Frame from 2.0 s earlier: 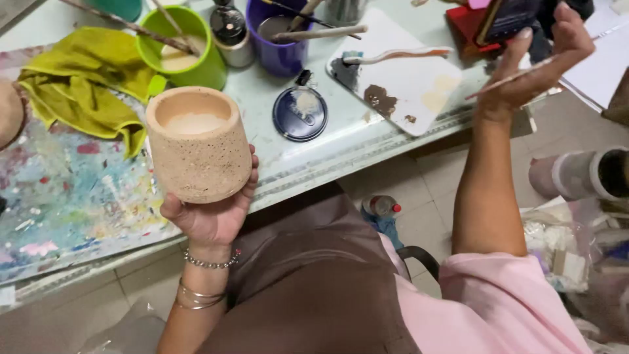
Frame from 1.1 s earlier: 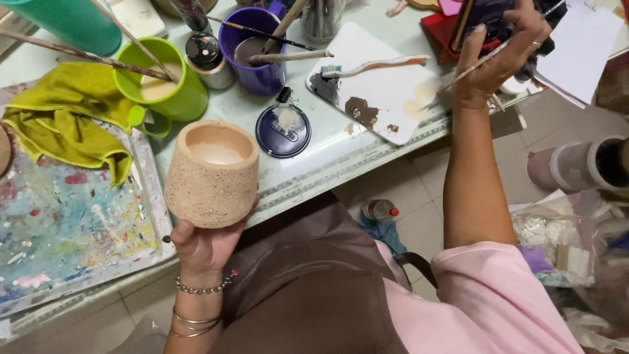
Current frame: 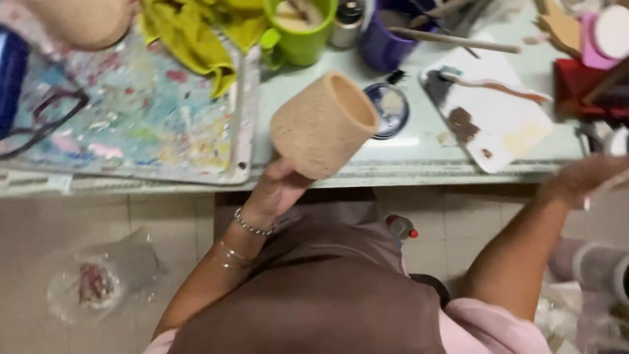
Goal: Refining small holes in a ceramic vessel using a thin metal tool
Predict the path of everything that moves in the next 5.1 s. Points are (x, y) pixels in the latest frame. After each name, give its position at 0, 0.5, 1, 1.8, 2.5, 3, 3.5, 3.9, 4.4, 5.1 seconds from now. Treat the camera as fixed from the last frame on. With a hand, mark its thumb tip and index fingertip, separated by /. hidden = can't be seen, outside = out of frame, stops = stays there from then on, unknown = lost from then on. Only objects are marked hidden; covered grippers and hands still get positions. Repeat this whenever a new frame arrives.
beige speckled ceramic pot: (323, 126) (320, 150) (312, 148) (309, 142) stops
thin metal-tipped paintbrush tool: (611, 183) (436, 269) (378, 260) (369, 256) (372, 260) (373, 259) (374, 259) (375, 260) (374, 256) (378, 256)
left hand: (292, 161)/(306, 128) (308, 207)/(286, 147) (316, 208)/(279, 147) (314, 207)/(280, 149) (297, 195)/(279, 142) stops
right hand: (625, 143)/(623, 138) (414, 234)/(435, 234) (350, 231)/(358, 228) (333, 222)/(347, 227) (333, 227)/(353, 223) (335, 220)/(351, 223) (335, 219)/(350, 222) (334, 219)/(349, 222) (338, 220)/(354, 219) (340, 217)/(356, 217)

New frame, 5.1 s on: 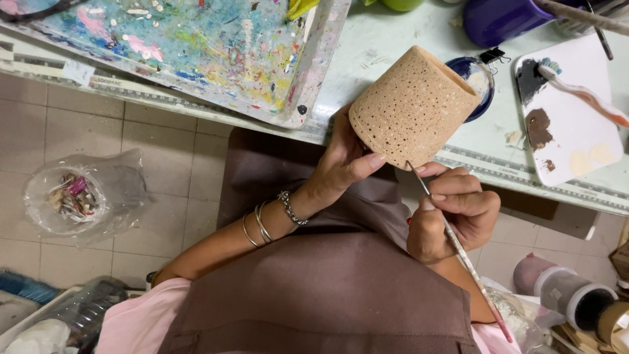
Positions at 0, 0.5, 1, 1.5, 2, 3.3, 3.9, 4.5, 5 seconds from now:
right hand: (426, 199)/(440, 204) (424, 201)/(440, 207) (424, 200)/(439, 206) (431, 200)/(445, 206) (428, 196)/(443, 202) (433, 194)/(448, 199) (436, 191)/(450, 197) (439, 189)/(453, 194) (438, 185)/(454, 194)

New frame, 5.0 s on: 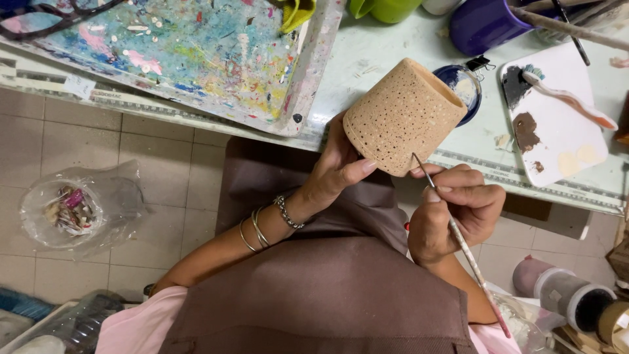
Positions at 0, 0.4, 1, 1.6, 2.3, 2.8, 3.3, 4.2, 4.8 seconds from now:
thin metal-tipped paintbrush tool: (462, 243) (460, 244) (451, 240) (453, 239) (453, 239) (453, 241) (454, 244) (451, 245) (534, 216)
right hand: (430, 187)/(446, 195) (431, 191)/(446, 196) (423, 188)/(437, 193) (427, 188)/(441, 192) (427, 189)/(440, 194) (423, 188)/(437, 195) (424, 192)/(438, 196) (420, 191)/(433, 198) (527, 162)/(533, 165)

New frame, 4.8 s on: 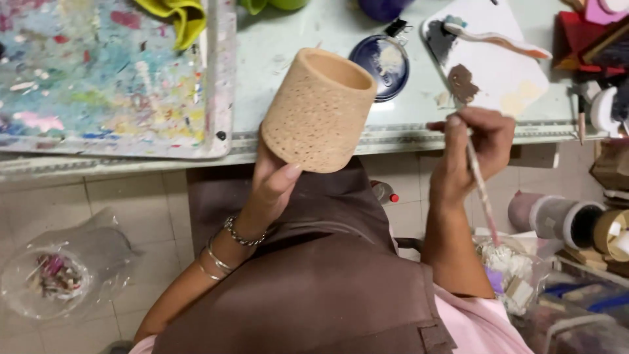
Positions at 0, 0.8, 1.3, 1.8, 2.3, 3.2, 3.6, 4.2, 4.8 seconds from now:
thin metal-tipped paintbrush tool: (477, 172) (499, 137) (441, 237) (389, 235) (384, 236) stops
right hand: (457, 120)/(463, 121) (477, 101)/(480, 103) (401, 186)/(421, 185) (346, 204)/(364, 201) (339, 200)/(356, 201) (340, 198)/(358, 196) stops

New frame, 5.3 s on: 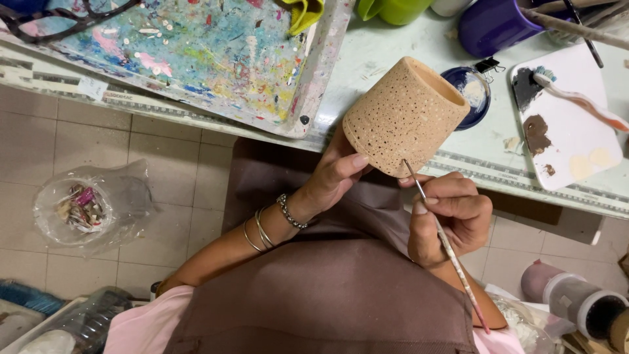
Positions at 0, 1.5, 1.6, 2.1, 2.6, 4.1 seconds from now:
right hand: (415, 201)/(432, 206) (428, 196)/(441, 200) (429, 197)/(442, 200) (431, 196)/(443, 199) (421, 194)/(437, 197) (431, 195)/(444, 197)

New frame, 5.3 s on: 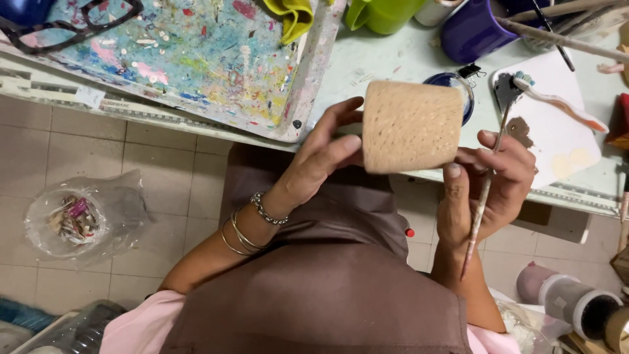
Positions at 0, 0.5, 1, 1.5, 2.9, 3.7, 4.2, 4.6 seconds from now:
beige speckled ceramic pot: (412, 127) (414, 112) (382, 123) stops
thin metal-tipped paintbrush tool: (486, 189) (467, 199) (494, 250) (457, 240) (444, 224) stops
left hand: (352, 142)/(362, 104) (403, 181)/(353, 101) (369, 169)/(339, 97) (365, 167)/(348, 102) (363, 160)/(347, 102) stops
right hand: (456, 164)/(485, 154) (432, 168)/(478, 167) (493, 205)/(496, 191) (416, 190)/(435, 194) (417, 184)/(430, 192) (419, 184)/(432, 191) (413, 183)/(428, 191) (418, 179)/(432, 189)

